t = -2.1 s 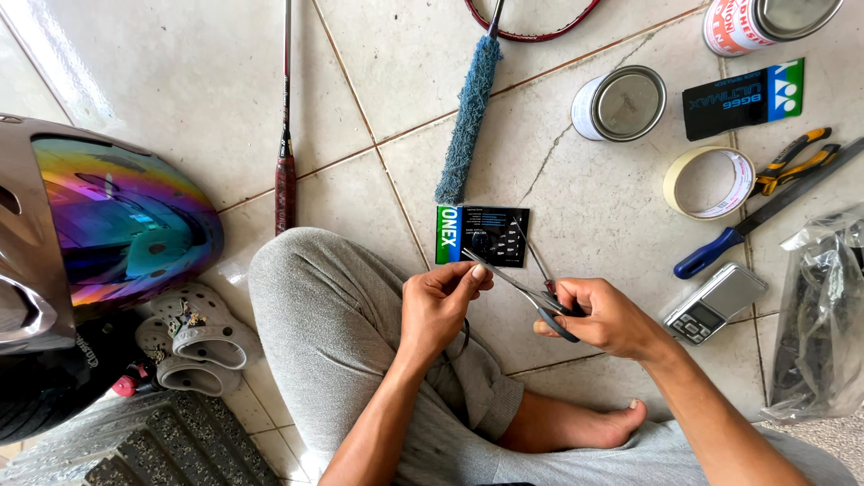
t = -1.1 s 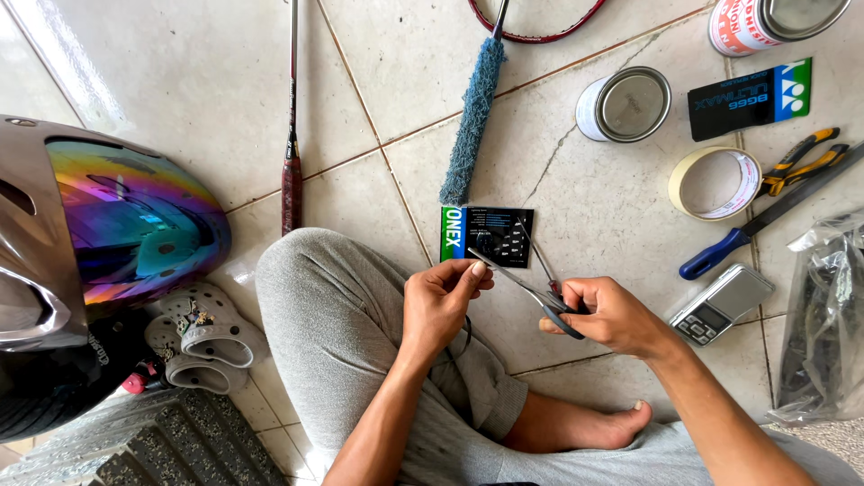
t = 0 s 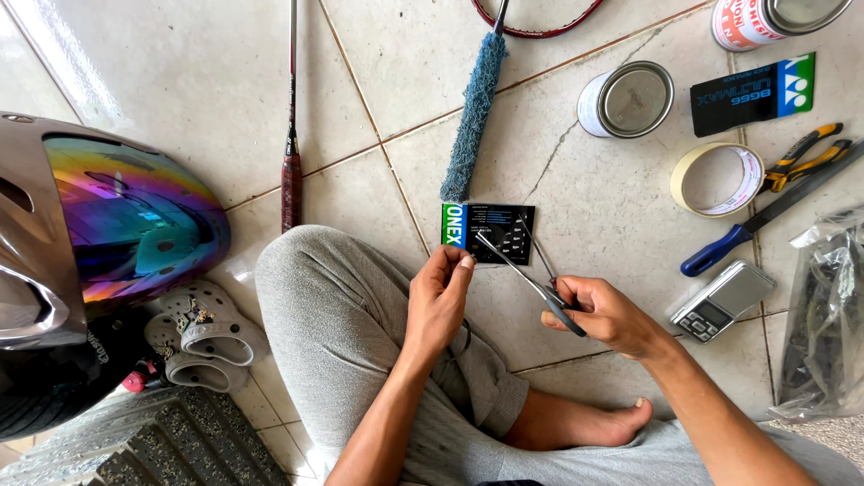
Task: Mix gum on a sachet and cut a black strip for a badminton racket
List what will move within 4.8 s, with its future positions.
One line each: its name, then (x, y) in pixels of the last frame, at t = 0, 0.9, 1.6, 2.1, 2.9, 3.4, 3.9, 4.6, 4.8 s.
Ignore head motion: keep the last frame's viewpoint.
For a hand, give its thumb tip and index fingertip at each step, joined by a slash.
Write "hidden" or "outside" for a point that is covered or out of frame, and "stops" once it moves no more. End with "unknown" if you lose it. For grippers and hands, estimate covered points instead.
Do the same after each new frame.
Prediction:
black-handled scissors: (540, 289) (534, 272) (603, 241) (620, 229) stops
thin black strip: (466, 335) (465, 336) (540, 242) (601, 158) stops
black Yonex sachet with white lettering: (487, 234) (487, 234) (487, 234) (487, 234) (500, 242) (521, 243) (525, 239) (528, 208) (525, 207)
small thin screwdriver: (544, 258) (544, 258) (544, 258) (544, 258) (590, 259) (577, 261) (589, 247) (564, 254) (568, 253)
left hand: (463, 261)/(474, 268) (465, 258)/(477, 262) (547, 204)/(558, 193) (439, 206)/(423, 155) (475, 265)/(455, 214) (522, 201)/(477, 149) (505, 228)/(453, 144) (498, 196)/(455, 140) (496, 191)/(458, 138)
right hand: (540, 314)/(567, 316) (538, 315)/(566, 307) (609, 271)/(638, 270) (559, 279)/(571, 258) (595, 283)/(590, 271) (572, 279)/(580, 258) (608, 270)/(595, 259) (581, 257)/(569, 224) (582, 254)/(576, 225)

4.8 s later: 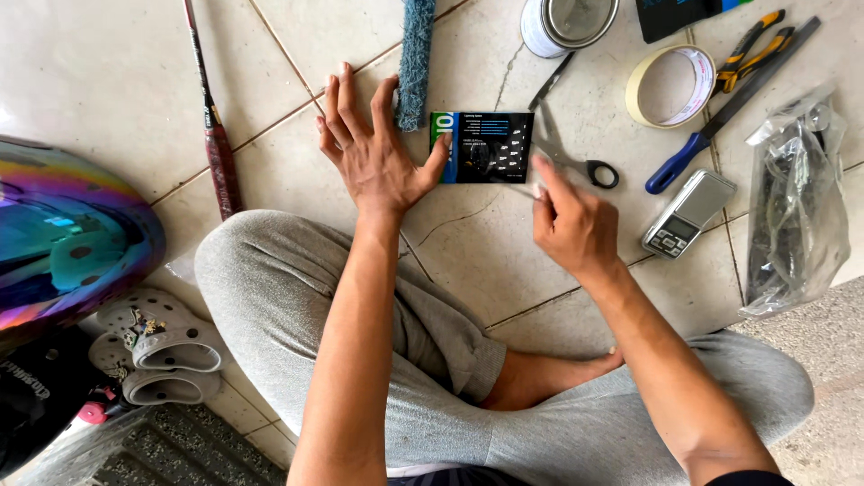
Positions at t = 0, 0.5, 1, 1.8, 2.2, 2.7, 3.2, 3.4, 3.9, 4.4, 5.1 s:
small thin screwdriver: (532, 193) (536, 174) (537, 173) (534, 169) (534, 174) (527, 173) (527, 158) (527, 175) (533, 160) (521, 176) (523, 165)
left hand: (446, 133)/(395, 78) (442, 144)/(404, 81) (470, 171)/(467, 114) (459, 165)/(460, 106) stops
right hand: (546, 189)/(536, 159) (552, 188)/(549, 179) (565, 183)/(547, 177) (565, 181)/(541, 170) (567, 185)/(541, 176) (559, 183)/(533, 174) (558, 170)/(537, 160) (558, 185)/(535, 176) (565, 174)/(543, 163) (554, 186)/(527, 177) (553, 175)/(529, 166)

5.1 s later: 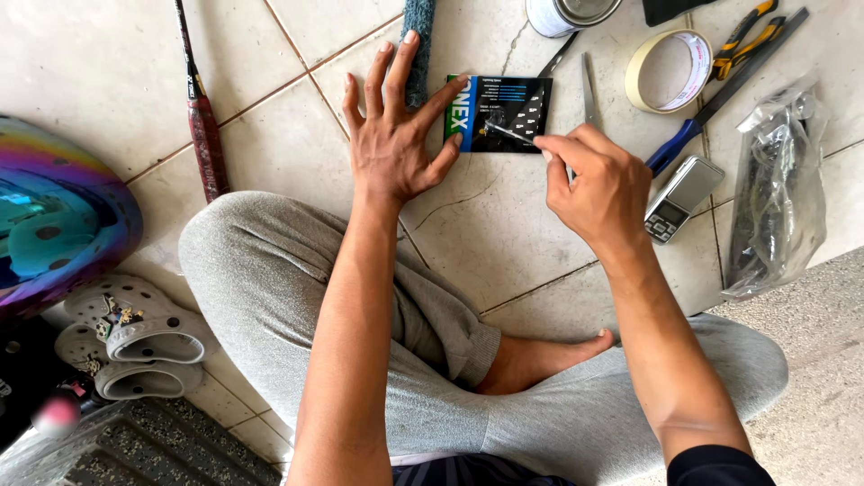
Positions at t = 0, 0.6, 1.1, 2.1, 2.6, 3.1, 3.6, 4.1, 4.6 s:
black Yonex sachet with white lettering: (498, 115) (497, 115) (497, 114) (494, 123) (507, 114) (577, 105) (602, 120) (579, 108) (555, 126)
small thin screwdriver: (529, 140) (533, 153) (537, 133) (531, 147) (543, 163) (623, 179) (633, 182) (620, 182) (611, 179)
left hand: (463, 134)/(463, 77) (461, 135)/(461, 77) (461, 133)/(461, 76) (458, 122)/(466, 67) (479, 146)/(470, 135) (542, 148)/(554, 127) (567, 169)/(577, 148) (559, 157)/(560, 122) (526, 192)/(532, 168)
right hand: (559, 151)/(536, 142) (561, 162)/(541, 157) (566, 148)/(546, 134) (557, 165)/(538, 149) (563, 183)/(553, 169) (640, 188)/(632, 181) (650, 178)/(625, 216) (636, 192)/(646, 197) (623, 186)/(626, 197)

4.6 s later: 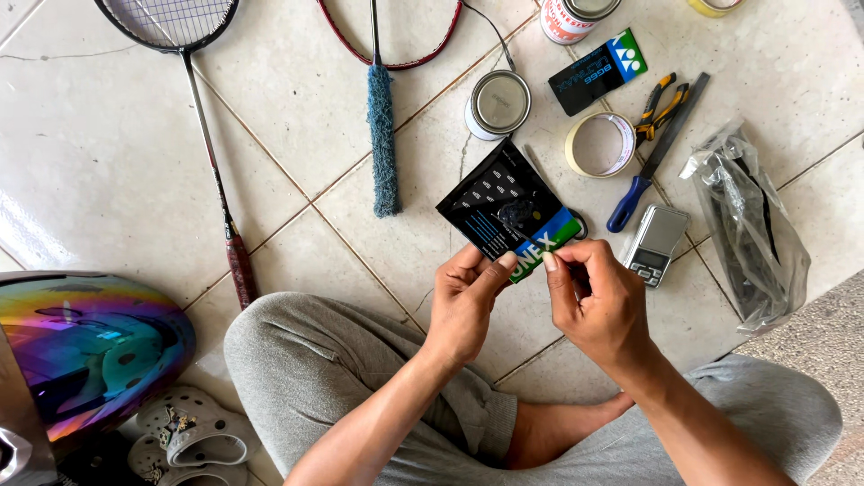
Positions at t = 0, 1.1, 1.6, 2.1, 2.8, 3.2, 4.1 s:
black Yonex sachet with white lettering: (509, 209) (497, 209) (501, 208) (486, 208) (493, 215) (495, 214) (490, 208)
small thin screwdriver: (544, 250) (543, 246) (537, 242) (540, 253) (547, 223) (534, 233) (522, 245)
left hand: (501, 265)/(502, 244) (491, 244)/(498, 228) (494, 246)/(501, 229) (478, 237)/(481, 221) (492, 250)/(499, 236) stops
right hand: (554, 254)/(561, 262) (557, 248)/(549, 259) (546, 240)/(535, 276) (557, 253)/(553, 252) (569, 242)/(556, 230) (557, 249)/(540, 239) (542, 247)/(527, 248)

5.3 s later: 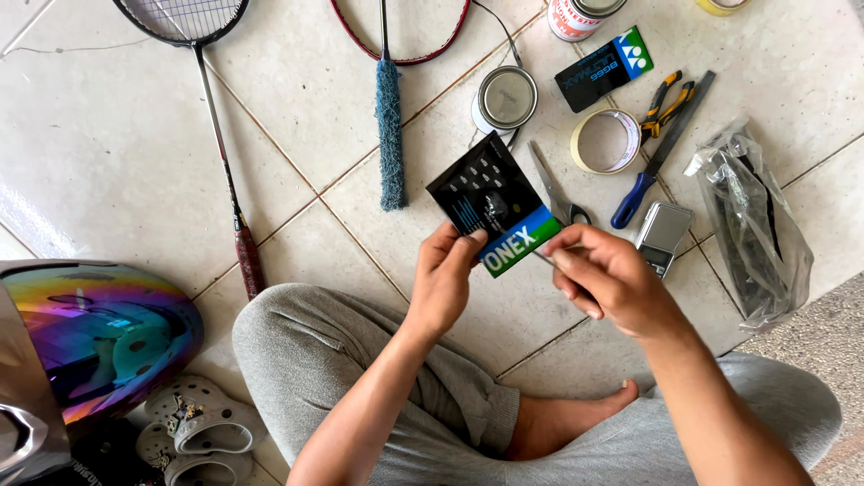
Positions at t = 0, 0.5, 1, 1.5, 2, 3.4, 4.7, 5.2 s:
black Yonex sachet with white lettering: (493, 204) (493, 235) (496, 237) (480, 229) (482, 229) (490, 205) (495, 212) (494, 212)
small thin screwdriver: (547, 259) (549, 227) (536, 244) (528, 250) (523, 245) (562, 230) (527, 220) (521, 226)
left hand: (477, 236)/(489, 231) (459, 218)/(476, 247) (463, 216)/(476, 254) (454, 205)/(430, 251) (448, 210)/(467, 247) (468, 193)/(458, 165) (471, 241)/(483, 191) (470, 242)/(482, 193)
right hand: (561, 258)/(547, 253) (582, 233)/(563, 231) (569, 240)/(550, 242) (575, 239)/(538, 249) (555, 239)/(533, 247) (587, 248)/(575, 232) (550, 235)/(535, 227) (543, 239)/(526, 229)

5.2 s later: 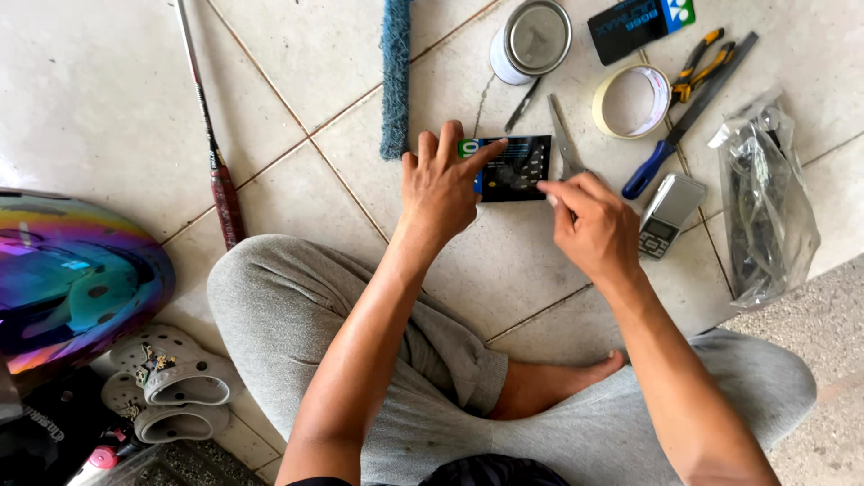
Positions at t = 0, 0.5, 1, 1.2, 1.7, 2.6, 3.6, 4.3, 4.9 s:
left hand: (476, 199)/(494, 146) (477, 199)/(498, 144) (477, 200)/(497, 146) (478, 199)/(497, 145) (478, 200)/(497, 144) (480, 198)/(497, 142) (501, 210)/(498, 126) stops

